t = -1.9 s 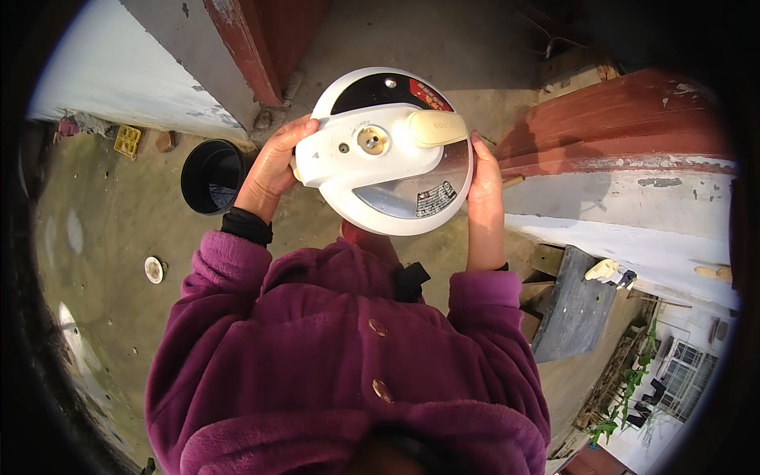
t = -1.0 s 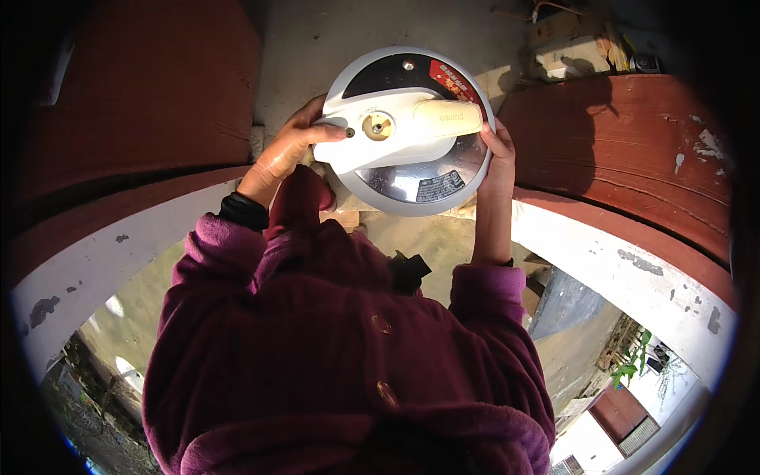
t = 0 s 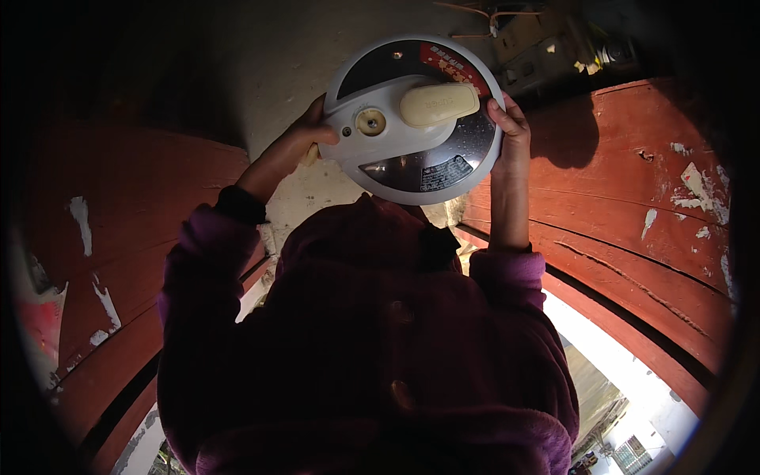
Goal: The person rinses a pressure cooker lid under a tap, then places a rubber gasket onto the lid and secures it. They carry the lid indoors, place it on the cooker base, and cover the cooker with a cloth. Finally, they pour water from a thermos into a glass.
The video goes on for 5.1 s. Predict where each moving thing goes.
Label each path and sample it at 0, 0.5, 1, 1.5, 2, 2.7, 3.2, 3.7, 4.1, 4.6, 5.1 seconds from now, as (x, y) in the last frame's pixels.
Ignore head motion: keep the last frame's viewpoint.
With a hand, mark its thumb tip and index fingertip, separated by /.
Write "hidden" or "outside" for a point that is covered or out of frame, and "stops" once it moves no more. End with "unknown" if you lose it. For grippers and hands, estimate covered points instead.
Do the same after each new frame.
pressure cooker lid: (413, 120) (481, 57) (507, 3) outside outside (591, 13) (649, 67) (649, 81) (647, 78) stops
small beige pressure valve cap: (311, 154) (391, 55) hidden hidden hidden hidden hidden hidden hidden hidden hidden
left hand: (332, 138)/(340, 95) (415, 42)/(425, 33) outside outside outside outside (634, 35)/(630, 42) (639, 58)/(635, 65) (641, 63)/(636, 70) stops
right hand: (490, 103)/(491, 90) (538, 62)/(537, 58) (552, 23)/(554, 27) outside/(556, 4) (578, 17)/(575, 21) (620, 44)/(616, 47) (671, 102)/(666, 98) (660, 90)/(656, 90) (656, 84)/(652, 84) (661, 85)/(660, 89) (656, 77)/(663, 88)

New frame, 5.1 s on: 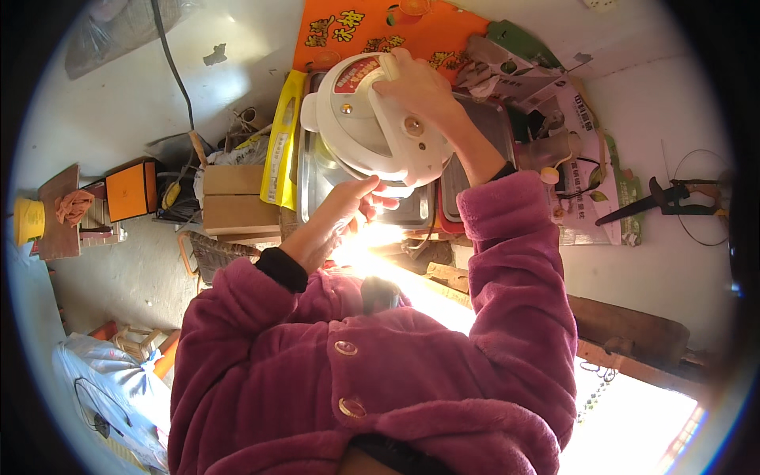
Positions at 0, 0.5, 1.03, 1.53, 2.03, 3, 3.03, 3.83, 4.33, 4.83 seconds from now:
pressure cooker lid: (386, 119) (409, 106) (389, 113) (383, 115) (387, 117) stops
small beige pressure valve cap: hidden (270, 254) (270, 256) (277, 258) (285, 255) (360, 108) (358, 108) (388, 56) (384, 67) hidden
left hand: (375, 175)/(385, 192) (273, 228)/(280, 232) (272, 231)/(278, 234) (276, 233)/(283, 236) (283, 232)/(290, 234) (367, 94)/(364, 100) (365, 94)/(362, 100) (384, 64)/(388, 28) (339, 86)/(341, 64) (297, 195)/(294, 181)
right hand: (384, 86)/(399, 60) (419, 84)/(405, 45) (411, 111)/(407, 107) (415, 124)/(405, 115) (405, 107)/(412, 82) (389, 101)/(402, 86) (388, 101)/(402, 86) (392, 65)/(385, 53) (388, 79)/(392, 74) (391, 72)/(389, 69)

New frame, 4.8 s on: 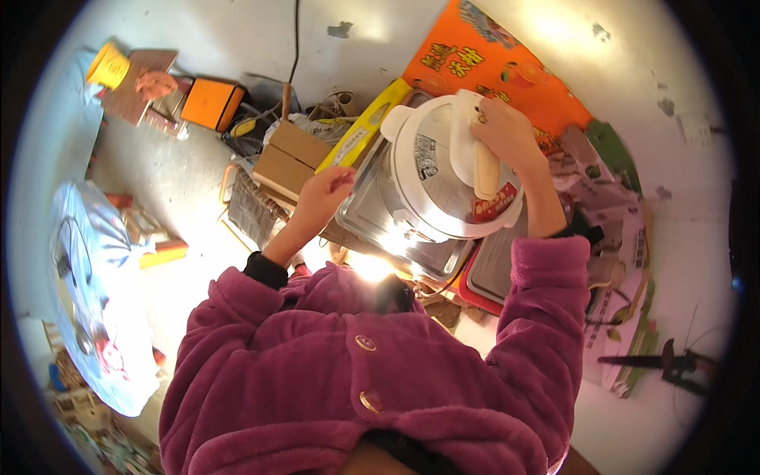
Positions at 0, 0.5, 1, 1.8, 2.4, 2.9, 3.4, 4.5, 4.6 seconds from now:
pink checkered cloth with rabbit: (112, 354) (112, 354) (112, 354) (110, 352) (104, 349) (141, 399) (219, 440) (249, 440) (242, 443)
left hand: (346, 186)/(350, 173) (297, 244)/(302, 233) (241, 289)/(241, 280) (131, 356)/(122, 359) (112, 342)/(114, 341) (108, 373)/(114, 367) (154, 387)/(162, 379) (169, 363)/(184, 373) (162, 373)/(192, 379)
right hand: (482, 122)/(483, 118) (487, 110)/(489, 108) (467, 118)/(466, 101) (249, 229)/(243, 213) (181, 329)/(175, 313) (170, 367)/(168, 351) outside/(282, 472) (289, 448)/(287, 433) (279, 463)/(276, 444)

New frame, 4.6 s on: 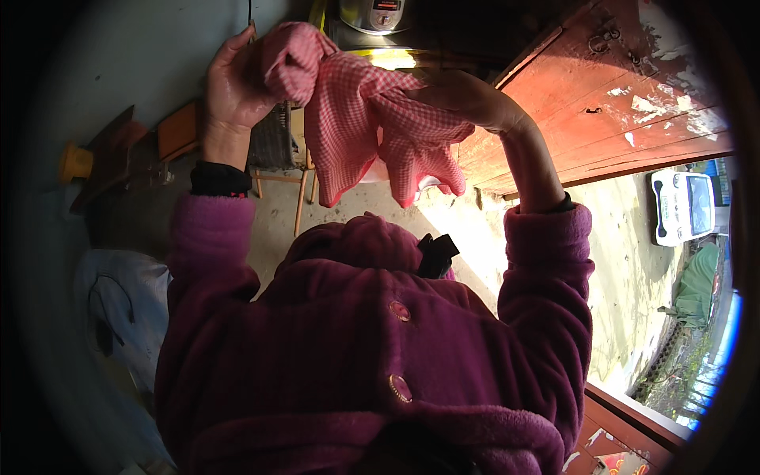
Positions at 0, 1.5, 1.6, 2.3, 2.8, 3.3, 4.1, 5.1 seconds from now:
pink checkered cloth with rabbit: (368, 119) (462, 113) (457, 98) outside outside outside outside outside
left hand: (252, 40)/(288, 27) (262, 127)/(260, 110) (239, 120)/(233, 106) unknown
right hand: (424, 100)/(403, 91) (535, 156)/(517, 155) (532, 114)/(507, 112) unknown

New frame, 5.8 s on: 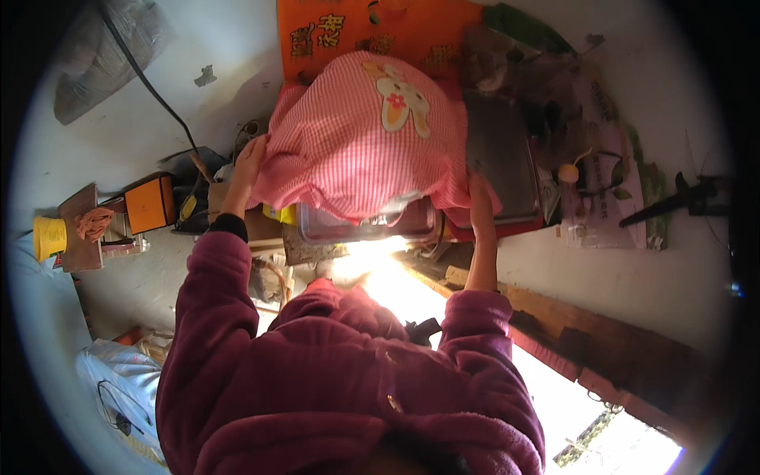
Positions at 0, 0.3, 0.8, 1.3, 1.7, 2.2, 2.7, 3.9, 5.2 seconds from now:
pink checkered cloth with rabbit: (366, 138) (367, 144) (366, 160) (368, 158) (374, 166) (373, 168) (380, 176) (371, 179) (369, 157)
left hand: (261, 139)/(267, 134) (284, 196)/(282, 187) (253, 195)/(219, 170) (290, 211)/(285, 196) (354, 246)/(359, 234) (373, 228)/(385, 218) (374, 223)/(387, 216) (369, 232)/(377, 222) (372, 200)/(375, 199)
right hand: (470, 175)/(467, 168) (469, 190)/(458, 185) (473, 218)/(473, 205) (444, 268)/(437, 230) (432, 270)/(401, 261) (381, 275)/(359, 270) (397, 258)/(399, 242) (384, 232)/(379, 207) (406, 225)/(407, 212)

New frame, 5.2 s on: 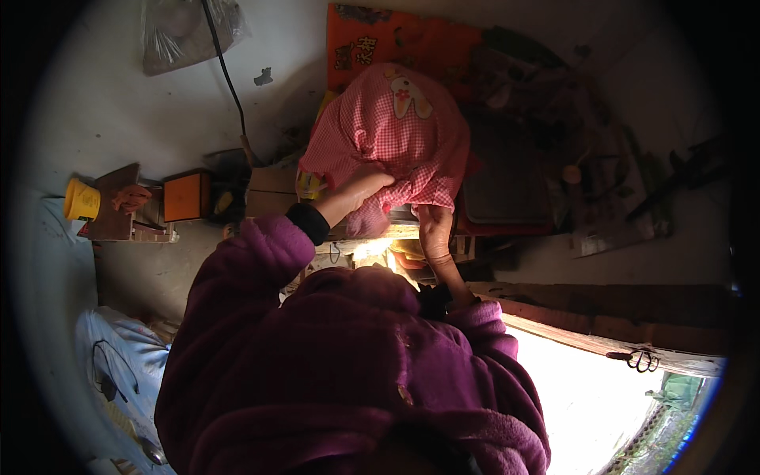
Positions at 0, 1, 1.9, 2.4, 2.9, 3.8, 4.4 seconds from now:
pink checkered cloth with rabbit: (389, 142) (393, 158) (390, 145) (386, 139) (389, 151) (392, 152) (392, 139)
left hand: (390, 181)/(393, 182) (371, 226)/(367, 198) (335, 184)/(338, 172) (325, 148)/(342, 150) (327, 171)/(330, 170) (345, 169)/(345, 159) (312, 119)/(318, 114)
right hand: (419, 202)/(419, 190) (423, 242)/(416, 230) (466, 197)/(476, 198) (453, 168)/(450, 164) (449, 191)/(452, 186) (434, 174)/(428, 172) (465, 92)/(454, 93)

